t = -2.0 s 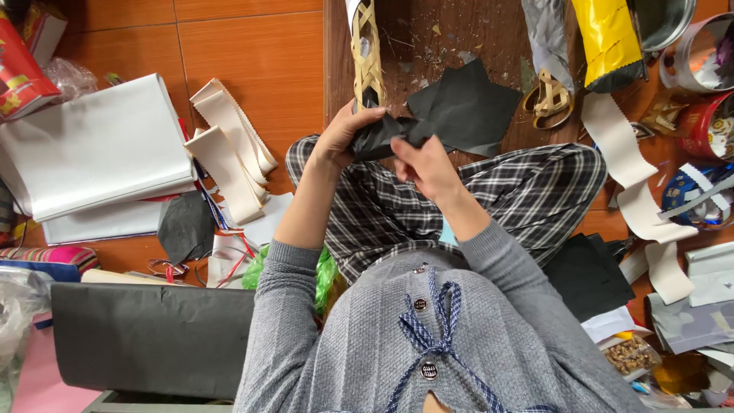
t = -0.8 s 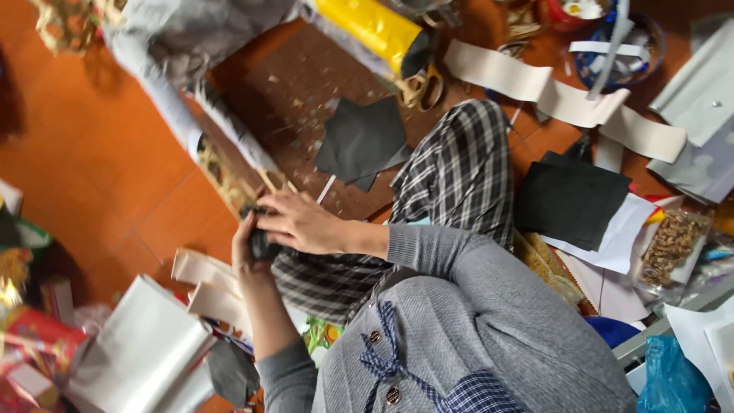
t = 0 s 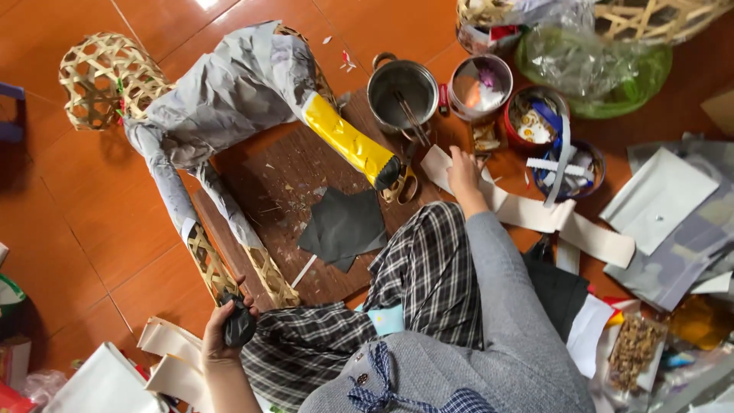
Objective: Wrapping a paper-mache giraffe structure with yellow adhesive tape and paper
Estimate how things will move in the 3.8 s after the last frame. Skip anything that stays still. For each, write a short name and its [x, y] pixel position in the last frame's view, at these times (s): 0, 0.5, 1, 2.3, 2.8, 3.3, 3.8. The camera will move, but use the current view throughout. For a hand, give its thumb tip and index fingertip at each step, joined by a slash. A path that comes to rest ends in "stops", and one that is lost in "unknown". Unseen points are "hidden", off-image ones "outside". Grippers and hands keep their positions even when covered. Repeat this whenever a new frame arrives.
paper-mache giraffe on bamboo frame: [224, 92] [218, 100] [216, 94] [176, 265] [184, 281] stops
black paper piece: [237, 324] [238, 319] [239, 318] [220, 351] [208, 368] stops
yellow paper strip with white back: [522, 210] [477, 163] [485, 167] [366, 272] [291, 314] [293, 301] [289, 287]
left hand: [231, 304]/[243, 279] [232, 300]/[244, 275] [236, 302]/[246, 278] [238, 298]/[245, 281] [189, 322]/[205, 308] [205, 349]/[218, 342] [209, 341]/[219, 344]
right hand: [449, 168]/[451, 147] [472, 133]/[468, 134] [394, 100]/[394, 98] [280, 240]/[265, 217] [218, 345]/[194, 336] [222, 361]/[200, 350] [265, 312]/[271, 331]

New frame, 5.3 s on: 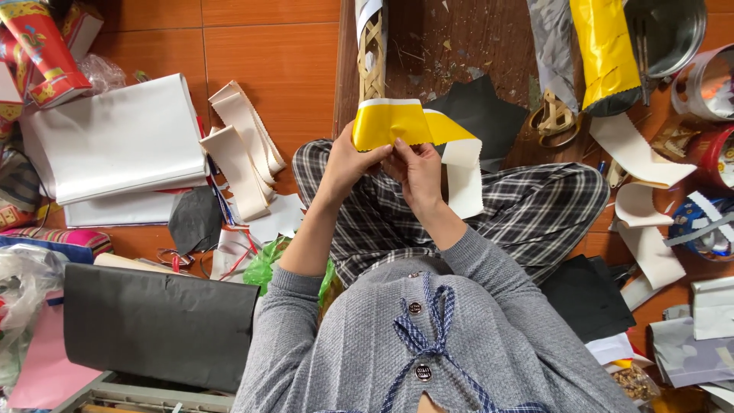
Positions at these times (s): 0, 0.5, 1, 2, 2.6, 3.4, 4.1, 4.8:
paper-mache giraffe on bamboo frame: [370, 52] outside [371, 39] [367, 17] [367, 30] [372, 24] outside outside
yellow paper strip with white back: [424, 124] [438, 113] [381, 131] [460, 107] [392, 108] [362, 111] [441, 73] [366, 127]
left hand: [396, 149]/[371, 122] [389, 137]/[370, 125] [365, 127]/[371, 115] [407, 93]/[403, 48] [399, 122]/[377, 114] [373, 112]/[317, 97] [422, 68]/outside [394, 93]/[375, 68]
right hand: [395, 134]/[400, 137] [382, 110]/[379, 107] [362, 110]/[361, 117] [401, 101]/[410, 129] [415, 105]/[398, 130] [363, 88]/[367, 82] [393, 78]/[411, 113] [341, 73]/[355, 67]

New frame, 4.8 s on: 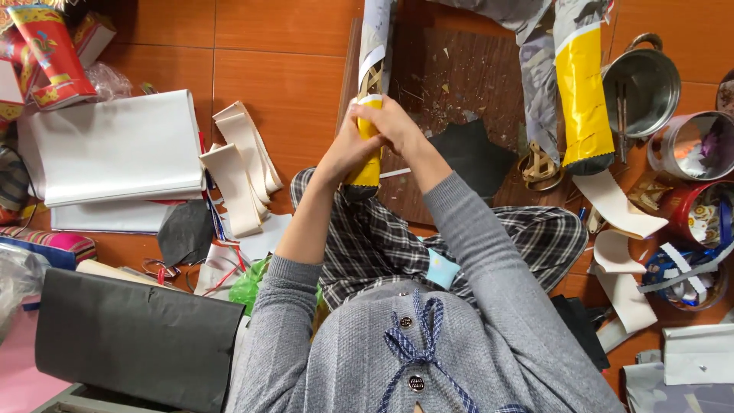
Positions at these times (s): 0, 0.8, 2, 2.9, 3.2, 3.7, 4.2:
paper-mache giraffe on bamboo frame: [375, 46] outside outside outside outside outside outside
yellow paper strip with white back: [366, 161] [362, 158] [366, 142] [359, 135] [354, 135] [362, 128] [374, 126]
thin glue stick with white swab tip: [620, 120] [620, 120] [620, 120] [628, 108] [641, 114] [607, 62] [373, 100]
left hand: [394, 133]/[378, 107] [416, 82]/[410, 1] [371, 97]/[310, 68] [367, 67]/[359, 53] [360, 65]/[355, 54] [351, 56]/[359, 47] [325, 60]/[342, 50]
right hand: [346, 109]/[360, 103] [385, 100]/[380, 106] [354, 62]/[359, 74] [624, 137]/[621, 135] [632, 153]/[630, 144] [634, 130]/[627, 106] [394, 137]/[384, 119]

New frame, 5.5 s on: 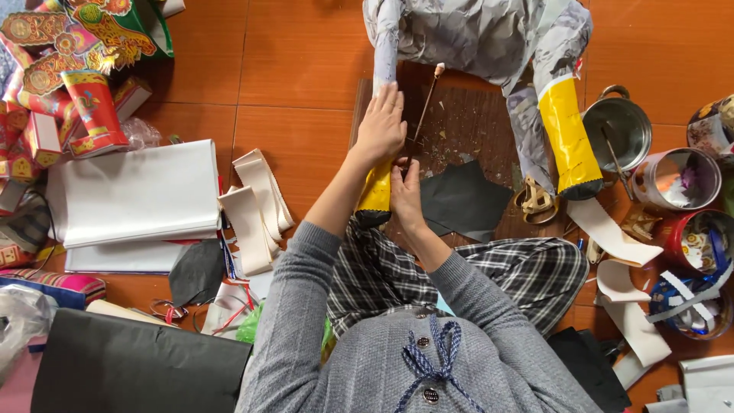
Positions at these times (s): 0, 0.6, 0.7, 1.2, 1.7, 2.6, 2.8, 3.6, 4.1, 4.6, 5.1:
paper-mache giraffe on bamboo frame: [470, 34] [476, 45] [478, 47] [391, 99] stops
yellow paper strip with white back: [376, 184] [376, 170] stops
thin glue stick with white swab tip: [422, 117] [422, 122] [425, 123] [439, 163] [458, 216] [460, 206] [457, 206] [458, 208] [456, 215] [445, 230] [457, 204]
left hand: [406, 126]/[401, 93] [397, 122]/[360, 91] [405, 119]/[368, 72] [449, 170]/[457, 161] [465, 223]/[475, 198] [449, 221]/[464, 195] [440, 223]/[463, 198] [450, 224]/[464, 203] [451, 225]/[467, 210] [461, 220]/[469, 217] [464, 208]/[462, 206]
right hand: [393, 166]/[392, 165] [397, 168]/[396, 170] [406, 171]/[402, 168] [430, 237]/[428, 223] [502, 198]/[499, 197] [491, 195]/[493, 194] [488, 195]/[487, 193] [492, 199]/[494, 197] [489, 200]/[489, 197] [486, 203]/[492, 203] [478, 206]/[490, 208]

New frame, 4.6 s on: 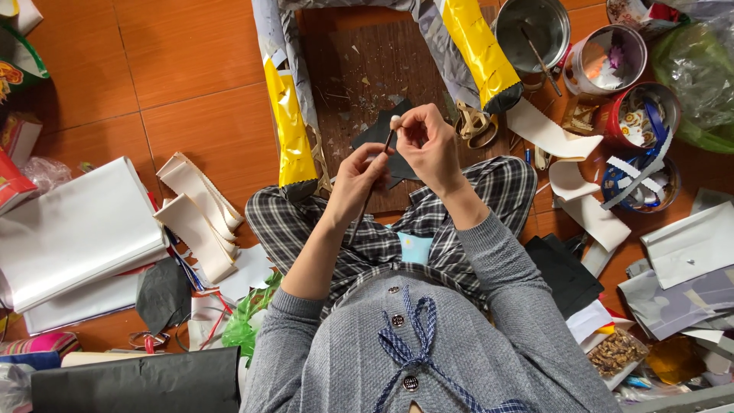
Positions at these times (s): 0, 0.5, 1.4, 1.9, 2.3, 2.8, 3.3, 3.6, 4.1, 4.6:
yellow paper strip with white back: [568, 146] [568, 146] [568, 146] [568, 146] [568, 146] [568, 146] [568, 146] [568, 146] [568, 146] [598, 142]
thin glue stick with white swab tip: [374, 172] [376, 141] [377, 153] [366, 135] [378, 166] [381, 151] [364, 173] [415, 117] [542, 52] hidden
left hand: [384, 156]/[393, 151] [380, 142]/[380, 141] [376, 157]/[382, 141] [362, 143]/[371, 133] [375, 173]/[387, 170] [375, 156]/[383, 154] [357, 128]/[359, 127] [377, 143]/[370, 126] [312, 175]/[319, 172] [317, 178]/[325, 167]
right hand: [401, 130]/[405, 127] [393, 135]/[403, 133] [401, 180]/[401, 185] [408, 139]/[387, 134] [404, 166]/[395, 177] [391, 159]/[393, 156] [374, 177]/[364, 153] [414, 189]/[412, 169] [556, 73]/[557, 58] [550, 110]/[545, 104]

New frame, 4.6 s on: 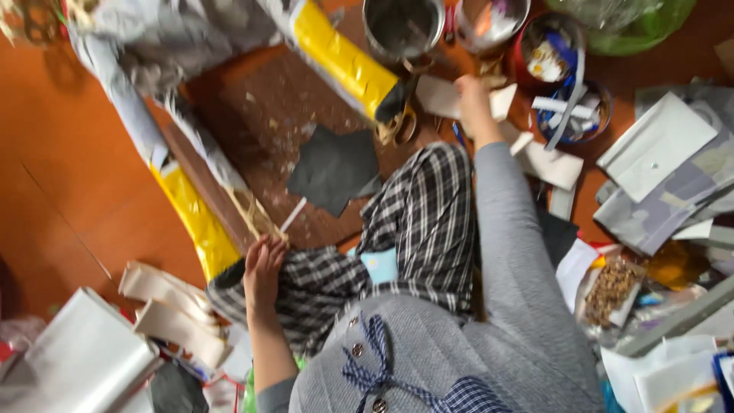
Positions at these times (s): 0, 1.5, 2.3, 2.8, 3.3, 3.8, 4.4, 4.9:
paper-mache giraffe on bamboo frame: [183, 34] [183, 34] [183, 34] [183, 34] [197, 36] [200, 34] [191, 19] [191, 21]
yellow paper strip with white back: [505, 115] [450, 89] [241, 184] [222, 149] [222, 134] [209, 142] outside [118, 136]
left hand: [259, 254]/[264, 239] [260, 247]/[265, 235] [164, 253]/[161, 242] [150, 198]/[133, 180] [160, 193]/[143, 173] [133, 193]/[123, 176] [94, 105]/[86, 92] [162, 143]/[131, 141]
right hand: [458, 89]/[451, 85] [355, 45]/[360, 40] [252, 142]/[234, 128] [167, 192]/[160, 198] [148, 186]/[155, 159] [146, 178]/[155, 170] [159, 167]/[137, 147] [182, 122]/[196, 124]

